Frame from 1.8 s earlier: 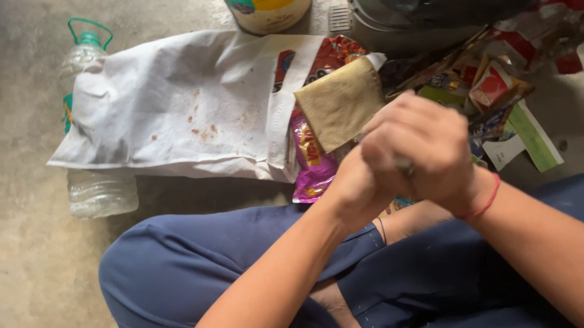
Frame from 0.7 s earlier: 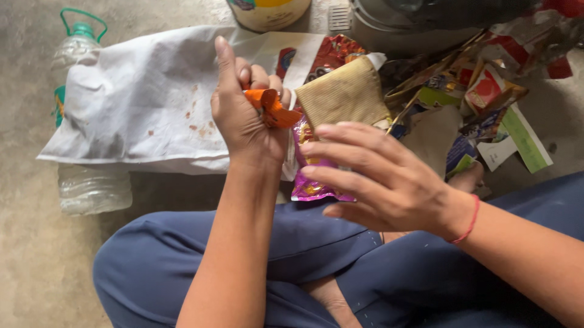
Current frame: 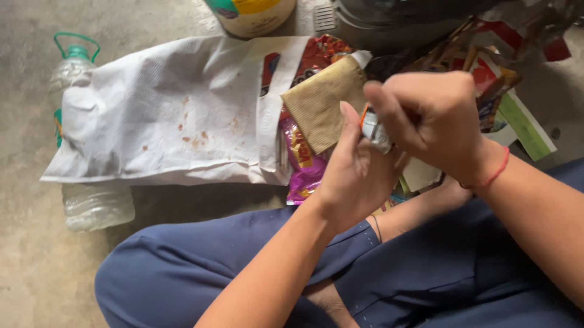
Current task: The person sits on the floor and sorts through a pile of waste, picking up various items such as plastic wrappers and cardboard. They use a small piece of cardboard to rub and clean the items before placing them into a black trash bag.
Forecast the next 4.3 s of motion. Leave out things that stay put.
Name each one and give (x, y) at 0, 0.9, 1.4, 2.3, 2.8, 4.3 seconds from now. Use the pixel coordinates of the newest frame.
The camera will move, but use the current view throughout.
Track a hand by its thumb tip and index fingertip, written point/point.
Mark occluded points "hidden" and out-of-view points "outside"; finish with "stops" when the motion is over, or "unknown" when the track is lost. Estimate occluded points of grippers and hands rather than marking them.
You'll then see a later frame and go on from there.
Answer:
orange foil wrapper: (375, 128) (263, 115) (360, 124) (301, 100) (222, 110) (227, 119)
left hand: (343, 105)/(415, 101) (229, 74)/(249, 68) (340, 92)/(386, 84) (249, 78)/(305, 78) (166, 64)/(220, 108) (149, 58)/(192, 78)
right hand: (372, 91)/(391, 112) (300, 191)/(271, 155) (340, 122)/(324, 94) (286, 231)/(278, 126) (311, 202)/(300, 151) (294, 222)/(273, 165)

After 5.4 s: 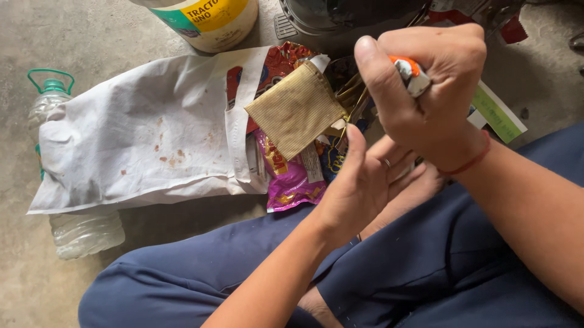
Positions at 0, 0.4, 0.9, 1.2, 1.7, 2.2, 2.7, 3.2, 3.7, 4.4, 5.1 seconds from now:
orange foil wrapper: (408, 75) (274, 132) (239, 120) (338, 138) (364, 109) (297, 117) (247, 123) (337, 142) (372, 109) (358, 15) outside
left hand: (348, 126)/(422, 125) (235, 100)/(277, 78) (176, 88)/(227, 110) (315, 114)/(343, 81) (343, 119)/(373, 95) (218, 88)/(277, 85) (201, 84)/(233, 62) (267, 110)/(327, 85) (203, 86)/(171, 45) (242, 108)/(178, 66) (315, 132)/(304, 100)
right hand: (366, 38)/(399, 89) (276, 189)/(255, 115) (284, 196)/(264, 150) (298, 145)/(299, 115) (333, 68)/(345, 104) (260, 225)/(245, 127) (278, 209)/(251, 156) (296, 127)/(304, 126) (352, 50)/(389, 90) (390, 41)/(350, 31) outside

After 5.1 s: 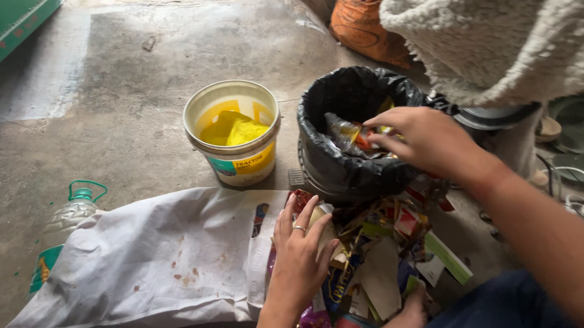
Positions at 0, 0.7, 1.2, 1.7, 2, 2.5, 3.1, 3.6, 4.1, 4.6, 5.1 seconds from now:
grey cardboard piece with blue printed side: (381, 274) (381, 274) (363, 223) (361, 243) (344, 247) (320, 267) (261, 248) (356, 250) (366, 233) (245, 235) (341, 255)
left hand: (334, 244)/(327, 218) (347, 259)/(335, 222) (326, 243)/(335, 214) (354, 273)/(356, 251) (341, 267)/(350, 277) (293, 226)/(322, 218) (210, 225)/(258, 249) (322, 234)/(376, 247) (306, 230)/(353, 220) (228, 202)/(240, 213) (317, 234)/(354, 226)
right hand: (374, 141)/(371, 126) (380, 227)/(374, 217) (361, 227)/(363, 197) (332, 256)/(343, 227) (324, 248)/(333, 235) (303, 306)/(305, 223) (318, 280)/(315, 248) (341, 241)/(341, 240) (345, 238)/(350, 211) (317, 312)/(306, 270) (318, 267)/(324, 226)

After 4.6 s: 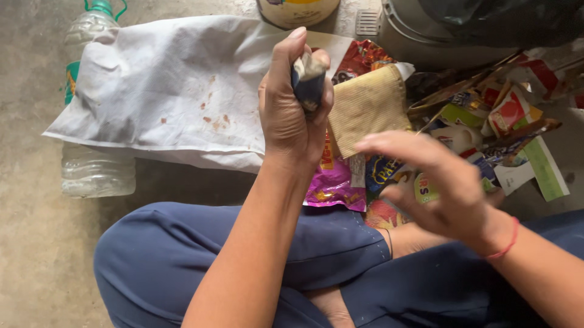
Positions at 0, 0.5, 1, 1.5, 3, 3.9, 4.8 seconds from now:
grey cardboard piece with blue printed side: (309, 82) (434, 138) (519, 93) (374, 123) (525, 97) (377, 108) (515, 109)
left hand: (292, 32)/(305, 56) (401, 108)/(452, 111) (416, 121)/(448, 131) (322, 83)/(374, 84) (366, 92)/(437, 103) (319, 45)/(371, 62) (385, 106)/(456, 129)
right hand: (383, 195)/(382, 145) (399, 145)/(424, 92) (517, 54)/(479, 78) (349, 206)/(360, 104) (553, 62)/(498, 49) (392, 166)/(408, 105) (565, 37)/(516, 98)

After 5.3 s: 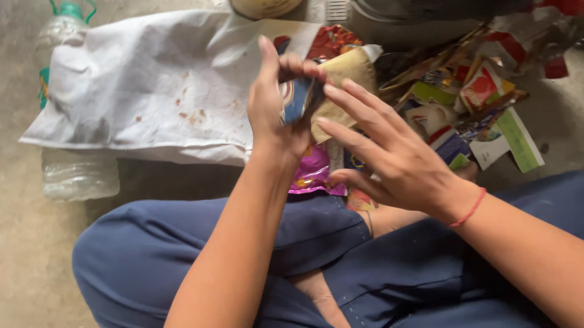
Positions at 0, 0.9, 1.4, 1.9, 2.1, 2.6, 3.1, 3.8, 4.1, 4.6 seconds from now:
grey cardboard piece with blue printed side: (299, 99) (502, 69) (449, 77) (317, 100) (300, 96) (406, 136) (505, 110) (305, 117) (343, 102) (460, 109)
left hand: (258, 42)/(294, 66) (394, 108)/(461, 143) (349, 93)/(420, 116) (264, 42)/(330, 69) (245, 35)/(297, 84) (347, 91)/(438, 119) (368, 98)/(451, 120) (251, 58)/(277, 102) (284, 55)/(327, 68) (392, 112)/(452, 132)
right hand: (330, 178)/(323, 118) (467, 49)/(463, 85) (430, 87)/(446, 44) (337, 206)/(325, 132) (374, 155)/(371, 130) (380, 122)/(388, 100) (568, 16)/(511, 96) (370, 150)/(373, 90) (361, 155)/(375, 96) (421, 70)/(440, 107)

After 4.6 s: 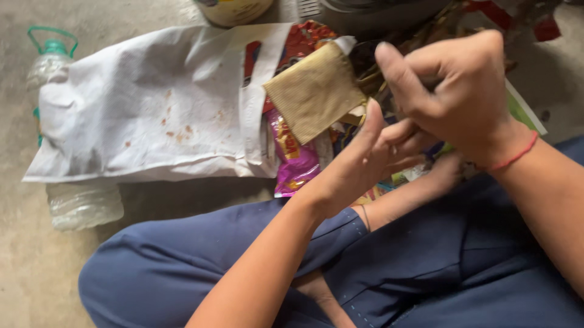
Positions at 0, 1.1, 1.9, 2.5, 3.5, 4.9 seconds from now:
grey cardboard piece with blue printed side: (429, 87) (243, 120) (412, 116) (353, 112) (335, 145) (283, 113)
left hand: (362, 99)/(432, 110) (153, 86)/(217, 114) (349, 98)/(436, 109) (309, 93)/(366, 74) (308, 79)/(317, 120) (218, 51)/(255, 91)
right hand: (383, 52)/(410, 87) (312, 223)/(292, 174) (395, 58)/(413, 110) (335, 136)/(342, 65) (326, 177)/(324, 118) (317, 177)/(298, 117)

